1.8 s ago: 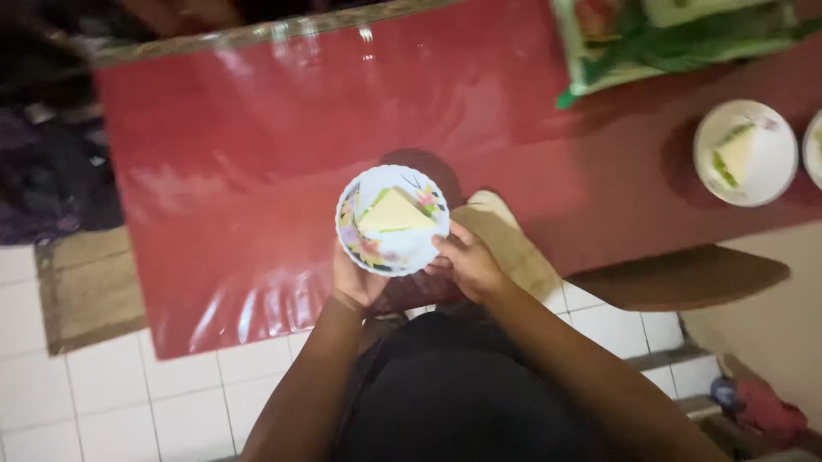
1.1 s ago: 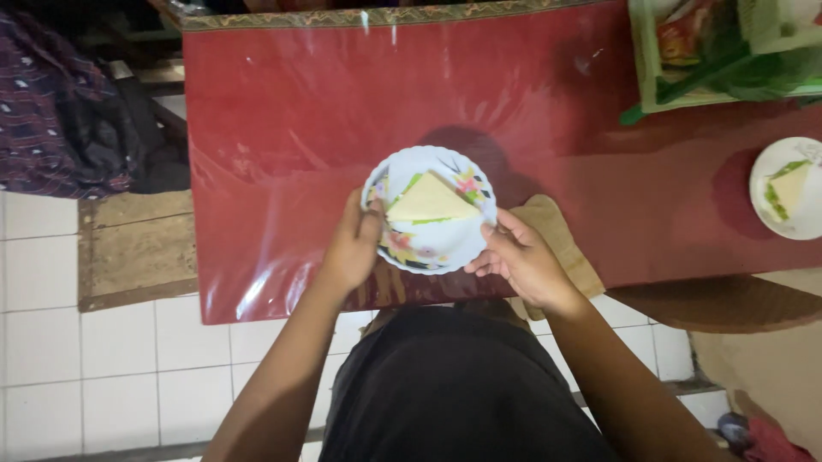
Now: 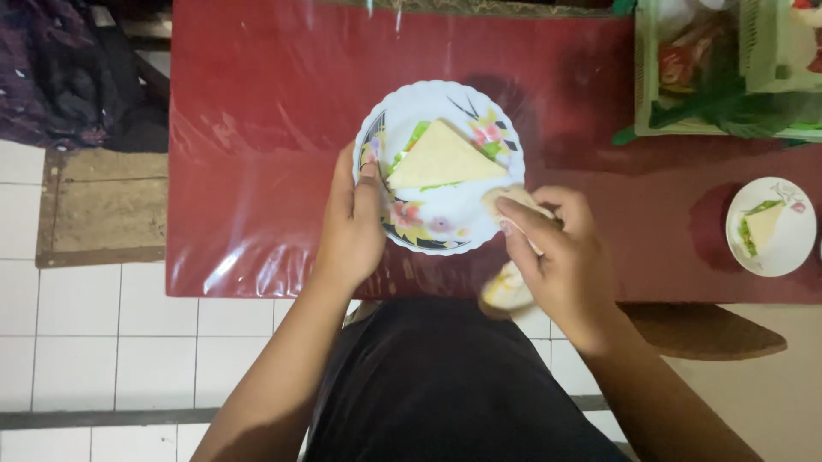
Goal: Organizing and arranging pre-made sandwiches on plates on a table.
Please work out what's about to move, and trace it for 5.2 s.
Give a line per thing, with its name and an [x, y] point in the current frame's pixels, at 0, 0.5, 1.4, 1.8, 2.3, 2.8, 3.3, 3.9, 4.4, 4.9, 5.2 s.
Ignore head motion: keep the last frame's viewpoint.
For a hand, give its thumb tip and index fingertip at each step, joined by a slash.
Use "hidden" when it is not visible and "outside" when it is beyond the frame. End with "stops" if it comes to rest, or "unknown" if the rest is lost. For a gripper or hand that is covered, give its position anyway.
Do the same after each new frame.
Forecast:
scalloped floral plate: [439, 167] [439, 175] [443, 169] [455, 172] [455, 170] [445, 204] [427, 180] [464, 201] [462, 248] [453, 199] [444, 185]
triangular sandwich: [442, 159] [442, 168] [437, 164] [451, 169] [445, 167] [437, 200] [418, 177] [453, 202] [455, 254] [446, 209] [443, 194]
beige cloth: [512, 250] [469, 265] [510, 239] [506, 262] [497, 249] [555, 243] [519, 266] [553, 249] [544, 208] [550, 228] [515, 259]
left hand: [368, 162]/[376, 136] [368, 167]/[378, 141] [378, 176]/[405, 194] [382, 179]/[399, 212] [390, 190]/[411, 191] [367, 170]/[398, 175] [346, 174]/[375, 171] [372, 191]/[396, 179] [412, 181]/[434, 191] [384, 154]/[401, 168] [369, 167]/[388, 172]
right hand: [502, 235]/[496, 209] [463, 273]/[451, 243] [498, 240]/[479, 208] [485, 274]/[463, 238] [520, 238]/[493, 217] [526, 217]/[489, 206] [503, 249]/[474, 220] [535, 175]/[515, 159] [512, 167]/[503, 148] [515, 206]/[501, 184] [497, 244]/[490, 226]

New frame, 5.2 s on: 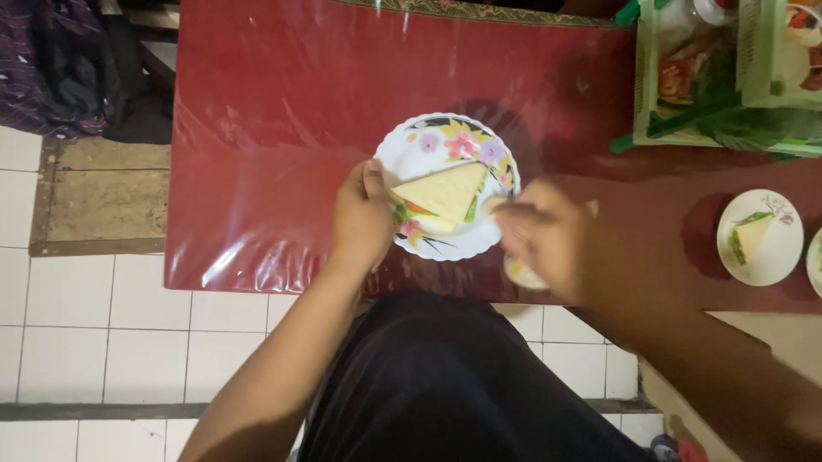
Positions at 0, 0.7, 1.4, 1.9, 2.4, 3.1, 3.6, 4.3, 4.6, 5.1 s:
scalloped floral plate: [447, 186] [441, 186] [473, 229] [452, 179] [440, 174] [429, 166] [412, 169] [406, 177] [405, 178] [333, 168]
triangular sandwich: [446, 195] [442, 193] [480, 228] [456, 176] [447, 172] [436, 163] [415, 163] [407, 171] [406, 168] [330, 160]
beige cloth: [520, 254] [498, 285] [564, 252] [527, 193] [503, 269] [501, 298] [523, 238] [466, 162] stops
left hand: [374, 165]/[392, 171] [373, 181]/[389, 184] [410, 164]/[455, 184] [381, 138]/[422, 144] [368, 149]/[407, 150] [354, 168]/[391, 146] [338, 180]/[371, 157] [332, 201]/[368, 175] [326, 199]/[367, 174] [250, 209]/[281, 187]
right hand: [499, 244]/[493, 226] [484, 268]/[483, 253] [533, 183]/[518, 190] [512, 185]/[500, 163] [510, 248]/[503, 230] [498, 243]/[491, 188] [537, 174]/[530, 164] [403, 209]/[387, 145] [398, 208]/[392, 130] [377, 164]/[367, 177]

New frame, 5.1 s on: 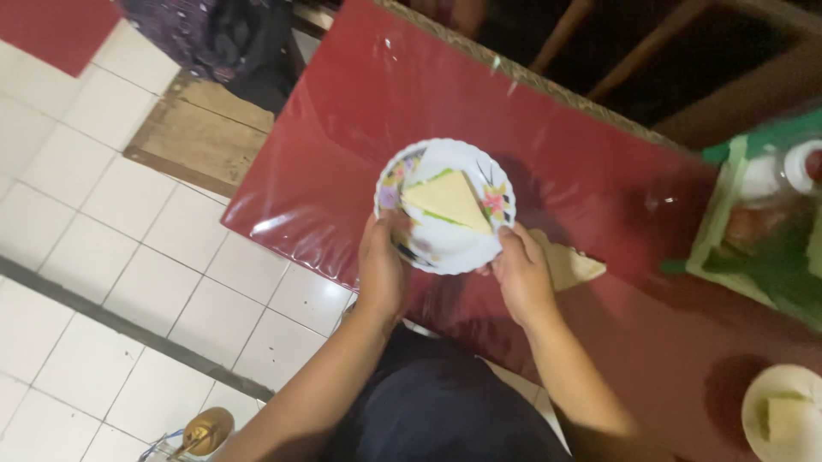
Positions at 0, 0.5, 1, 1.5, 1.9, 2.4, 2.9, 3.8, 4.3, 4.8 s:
scalloped floral plate: [444, 207] [360, 120] [343, 20] [346, 6] [336, 9] stops
triangular sandwich: [448, 200] [360, 112] [344, 12] outside [338, 7] stops
beige cloth: [569, 263] [569, 263] [569, 263] [569, 263] [569, 263] [417, 227] [493, 267] [436, 261] [378, 263] [372, 270]
white plate with rose print: [787, 417] [787, 417] [787, 417] [787, 417] [787, 417] [787, 417] [787, 417] [766, 382] [478, 228] [468, 221]
triangular sandwich: [790, 421] [790, 421] [790, 421] [790, 421] [790, 421] [790, 421] [790, 421] [720, 376] [456, 238] [454, 234]
left hand: [377, 215]/[406, 207] [295, 111]/[302, 106] outside outside [259, 18]/outside [431, 199]/[432, 206] [538, 251]/[549, 267] [490, 235]/[497, 243] [398, 229]/[410, 232] [377, 227]/[396, 240]
right hand: [501, 225]/[484, 231] [392, 105]/[383, 109] outside/[366, 6] outside [440, 69]/[442, 86] [430, 221]/[452, 210] [548, 308]/[557, 295] [724, 389]/[739, 386] [480, 271]/[491, 262] [469, 262]/[474, 256]

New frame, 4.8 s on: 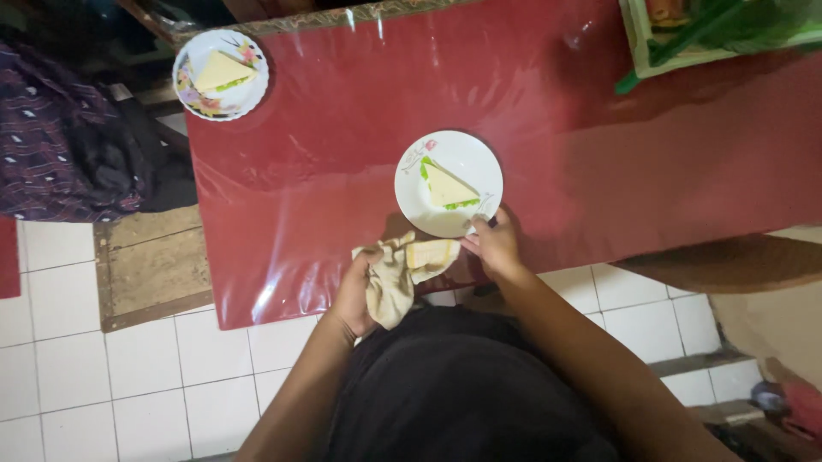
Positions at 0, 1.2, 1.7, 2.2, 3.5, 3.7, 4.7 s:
beige cloth: [401, 273] [558, 164] [546, 174] [535, 159] [575, 251] [511, 227] [511, 254]
white plate with rose print: [448, 184] [441, 199] [414, 214] [438, 216] [441, 239] [423, 224] [441, 155]
triangular sandwich: [446, 187] [438, 202] [412, 217] [436, 218] [438, 239] [423, 227] [440, 166]
left hand: [377, 252]/[401, 250] [412, 167]/[412, 139] [382, 175]/[389, 180] [410, 139]/[423, 148] [416, 157]/[426, 153] [400, 150]/[411, 146] [346, 134]/[358, 141]
right hand: [475, 216]/[476, 206] [555, 180]/[567, 160] [502, 216]/[487, 190] [512, 158]/[496, 143] [503, 193]/[469, 181] [508, 227]/[477, 215] [530, 154]/[531, 116]

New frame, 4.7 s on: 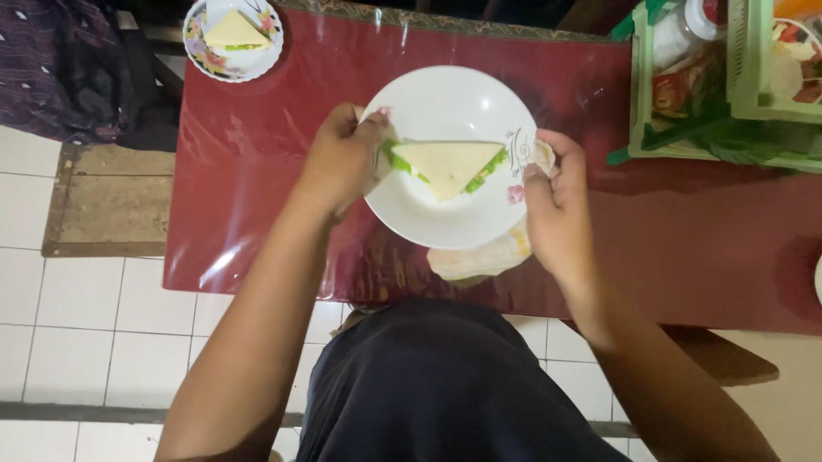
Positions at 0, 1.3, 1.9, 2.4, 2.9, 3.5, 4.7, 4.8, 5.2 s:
beige cloth: [495, 253] [528, 235] [445, 276] [543, 250] [559, 218] [528, 214] [502, 234] [543, 215] [543, 215]
white plate with rose print: [450, 157] [428, 184] [452, 168] [460, 189] [436, 204] [442, 181] [422, 169] [421, 179] [417, 201]
triangular sandwich: [446, 167] [435, 188] [456, 171] [463, 187] [441, 198] [446, 176] [421, 166] [421, 176] [416, 199]
left hand: [372, 111]/[379, 122] [416, 103]/[414, 126] [400, 107]/[406, 125] [372, 128]/[382, 149] [425, 111]/[428, 140] [411, 88]/[415, 133] [358, 119]/[381, 137] [363, 136]/[385, 154] [366, 184]/[373, 184]
right hand: [530, 171]/[538, 139] [518, 208]/[506, 191] [455, 274]/[446, 255] [529, 184]/[508, 184] [565, 163]/[553, 167] [548, 243]/[510, 205] [511, 218]/[514, 194] [503, 188]/[502, 185] [465, 208]/[455, 210]

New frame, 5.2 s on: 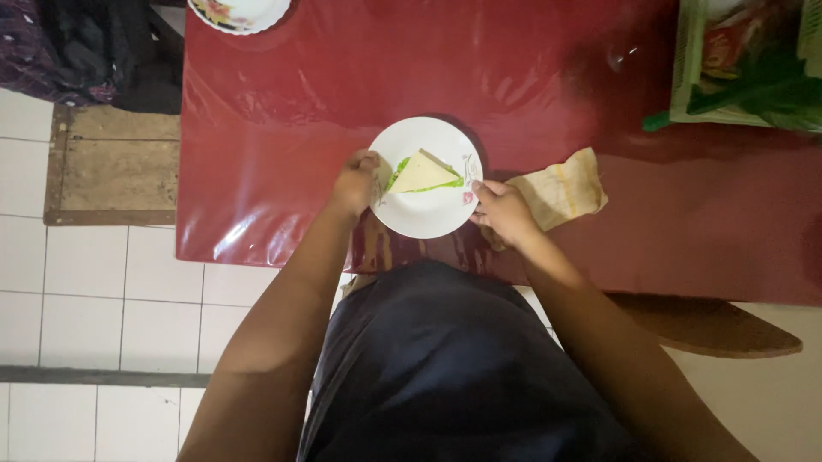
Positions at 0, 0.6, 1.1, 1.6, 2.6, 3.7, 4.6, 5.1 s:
triangular sandwich: [423, 173] [429, 181] [430, 182] [430, 183] [431, 182] [435, 186] [406, 184] [396, 195]
left hand: [368, 157]/[377, 156] [378, 164]/[372, 147] [404, 202]/[400, 183] [403, 203]/[399, 185] [432, 240]/[409, 182] [378, 231]/[351, 195] [378, 210]/[356, 165] [374, 209]/[375, 175]
right hand: [476, 185]/[466, 187] [475, 189]/[481, 179] [451, 198]/[456, 182] [451, 205]/[459, 179] [435, 236]/[445, 188] [494, 208]/[510, 176] [429, 210]/[432, 175] [408, 218]/[417, 186]

